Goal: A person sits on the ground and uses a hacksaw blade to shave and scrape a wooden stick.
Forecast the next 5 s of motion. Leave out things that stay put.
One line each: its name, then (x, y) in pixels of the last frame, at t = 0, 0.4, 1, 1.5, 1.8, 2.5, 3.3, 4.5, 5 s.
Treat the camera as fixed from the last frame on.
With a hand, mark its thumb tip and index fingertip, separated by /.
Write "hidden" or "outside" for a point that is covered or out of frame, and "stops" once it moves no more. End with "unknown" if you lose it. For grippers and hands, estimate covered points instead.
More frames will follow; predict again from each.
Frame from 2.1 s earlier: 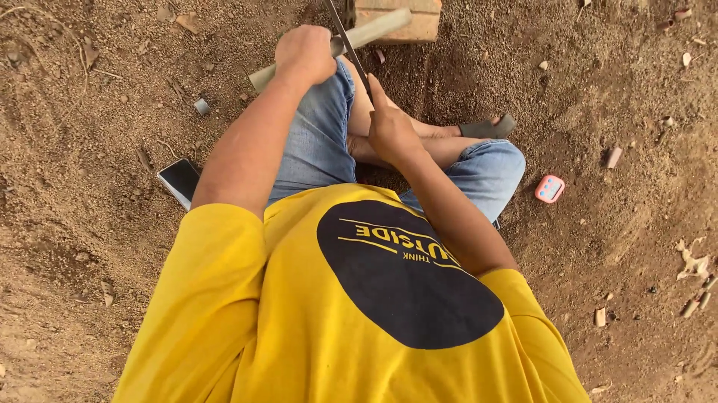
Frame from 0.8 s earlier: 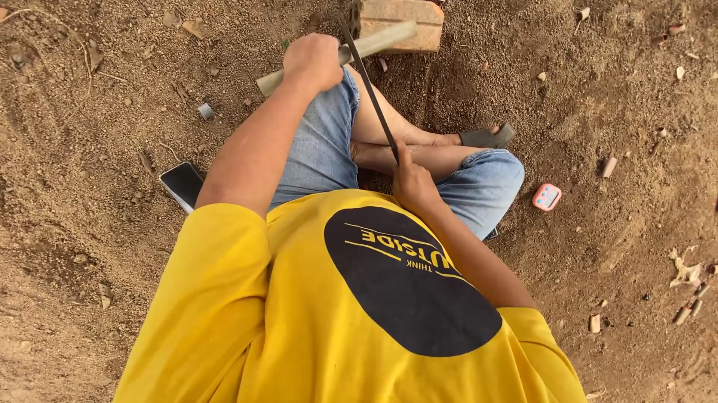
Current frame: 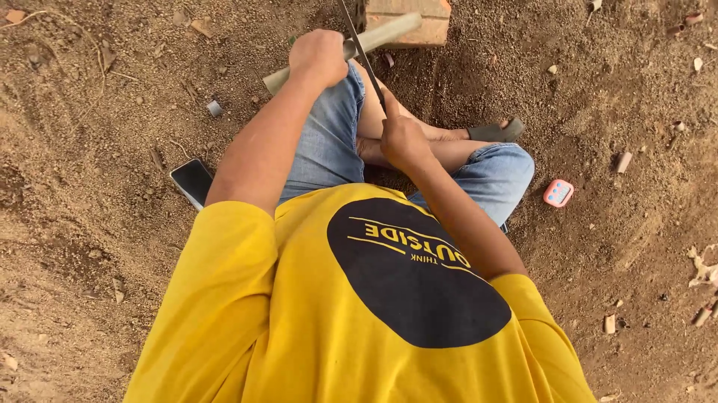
dark hacksaw blade: (363, 56) (368, 67) (365, 65) (373, 83) (362, 58) (373, 91) (356, 47) (361, 67) (351, 48)
right hand: (387, 127)/(391, 94) (399, 143)/(401, 110) (397, 140)/(399, 107) (398, 152)/(401, 132) (390, 136)/(395, 127) (394, 163)/(401, 150) (375, 123)/(384, 115) (377, 139)/(385, 120) (366, 126)/(373, 117)

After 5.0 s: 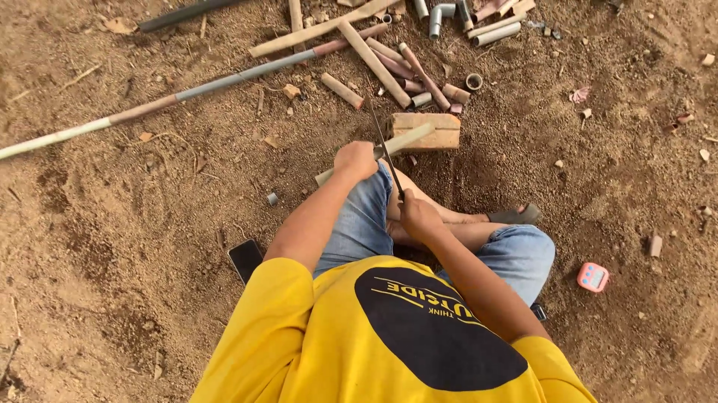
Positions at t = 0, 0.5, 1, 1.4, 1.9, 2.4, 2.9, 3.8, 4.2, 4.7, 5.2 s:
pale grey-green pipe-like stick: (378, 152) (372, 148) (373, 155) (372, 153) (370, 145) (369, 143) (368, 142) (365, 140) (366, 138) (366, 138) (363, 132)
dark hacksaw blade: (385, 148) (379, 144) (382, 157) (398, 186) (396, 174) (379, 149) (374, 138) (391, 171) (386, 163) (375, 141) (373, 131)
left hand: (369, 161)/(367, 159) (363, 162)/(362, 158) (362, 162)/(362, 159) (363, 161)/(361, 160) (362, 157)/(361, 153) (360, 152)/(359, 152) (356, 150)/(357, 152) (355, 149)/(355, 149) (356, 148)/(355, 148) (355, 147)/(355, 147) (355, 143)/(351, 140)
right hand: (400, 208)/(406, 200) (395, 202)/(403, 194) (401, 213)/(406, 197) (418, 234)/(422, 232) (418, 225)/(421, 215) (402, 208)/(408, 200) (394, 197)/(398, 188) (415, 229)/(418, 219) (408, 217)/(409, 209) (395, 201)/(399, 194) (390, 192)/(398, 185)

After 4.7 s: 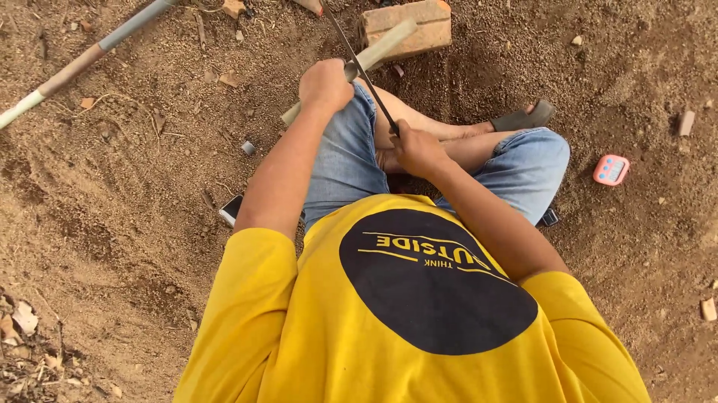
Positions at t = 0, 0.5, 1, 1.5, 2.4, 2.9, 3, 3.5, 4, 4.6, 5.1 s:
pale grey-green pipe-like stick: (351, 69) (347, 62) (349, 64) (348, 61) (352, 66) (353, 63) (353, 62) (351, 59) (352, 57) stops
dark hacksaw blade: (362, 73) (357, 61) (361, 62) (374, 78) (379, 87) (371, 73) (384, 90) (374, 77) (367, 63) (375, 66) (376, 63)
left hand: (340, 83)/(341, 83) (340, 78)/(335, 76) (343, 78)/(336, 76) (344, 72)/(337, 74) (343, 79)/(343, 77) (342, 75)/(345, 74) (343, 75)/(344, 73) (341, 73)/(342, 71) (345, 70)/(343, 68) (347, 68)/(345, 60) (346, 68)/(345, 54)
right hand: (396, 141)/(399, 131) (388, 131)/(397, 122) (394, 132)/(402, 123) (410, 139)/(415, 134) (409, 149)/(413, 134) (399, 132)/(401, 123) (413, 148)/(416, 138) (401, 131)/(405, 123) (396, 119)/(399, 111) stops

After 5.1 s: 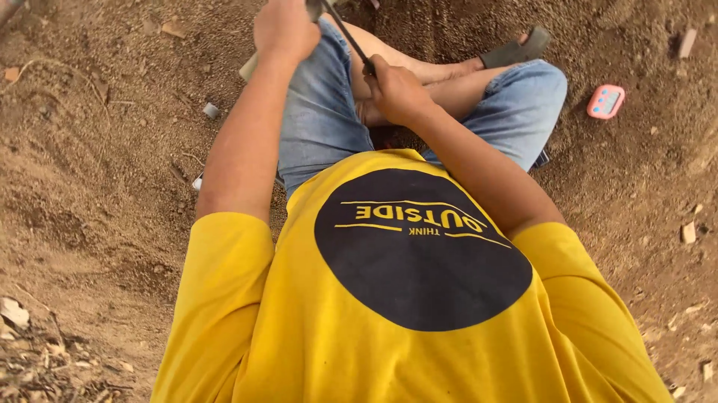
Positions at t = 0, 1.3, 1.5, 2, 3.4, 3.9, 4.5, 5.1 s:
pale grey-green pipe-like stick: (314, 8) (306, 11) (308, 9) (314, 18) (318, 30) (302, 1) (306, 9) (303, 7)
dark hacksaw blade: (338, 19) (340, 34) (358, 54) (362, 60) (357, 54) (356, 31) (387, 29) (337, 31)
left hand: (305, 27)/(302, 10) (301, 27)/(298, 22) (301, 28)/(300, 25) (304, 31)/(306, 32) (309, 43)/(305, 34) (299, 23)/(293, 21) (302, 28)/(298, 28) (300, 26)/(294, 28)
right hand: (369, 82)/(374, 75) (381, 99)/(384, 90) (399, 118)/(403, 103) (401, 123)/(403, 108) (381, 95)/(387, 88) (404, 108)/(398, 71) (404, 91)/(405, 49) (389, 103)/(384, 74)

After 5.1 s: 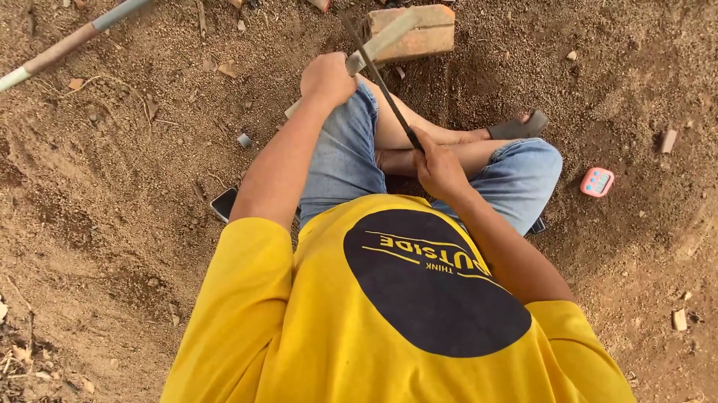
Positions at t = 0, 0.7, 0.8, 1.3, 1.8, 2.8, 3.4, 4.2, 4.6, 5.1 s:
pale grey-green pipe-like stick: (353, 63) (356, 70) (354, 69) (356, 72) (356, 65) (351, 57) (359, 72) (363, 84) stops
dark hacksaw blade: (384, 87) (364, 61) (371, 81) (358, 49) (362, 48) (373, 68) (384, 93) (364, 66) (391, 110) (389, 112)
left hand: (347, 77)/(342, 78) (344, 84)/(343, 84) (343, 84)/(343, 85) (345, 84)/(345, 84) (347, 79)/(347, 80) (348, 75)/(344, 72) (346, 87)/(346, 86) (352, 97)/(352, 97) stops
right hand: (418, 153)/(417, 128) (398, 143)/(396, 104) (407, 157)/(404, 120) (395, 141)/(390, 98) (394, 138)/(391, 95) (415, 163)/(408, 118) (418, 167)/(413, 131) (392, 145)/(388, 98) (411, 177)/(411, 134) (412, 178)/(409, 135)

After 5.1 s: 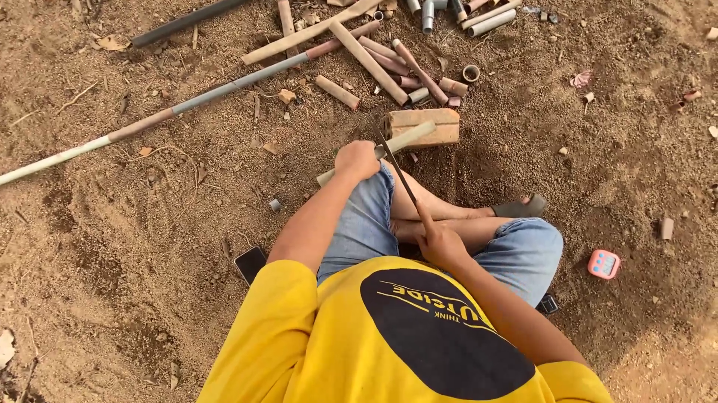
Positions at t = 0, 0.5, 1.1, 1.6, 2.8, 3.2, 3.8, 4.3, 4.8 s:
dark hacksaw blade: (401, 176) (391, 153) (389, 150) (383, 139) (383, 137) (404, 170) (404, 165) (397, 154) (386, 139)
right hand: (421, 235)/(418, 195) (410, 220)/(411, 183) (411, 222)/(412, 183) (404, 212)/(406, 173) (404, 211)/(404, 172) (431, 240)/(431, 201) (428, 230)/(428, 193) (426, 227)/(423, 188) (415, 214)/(412, 177)

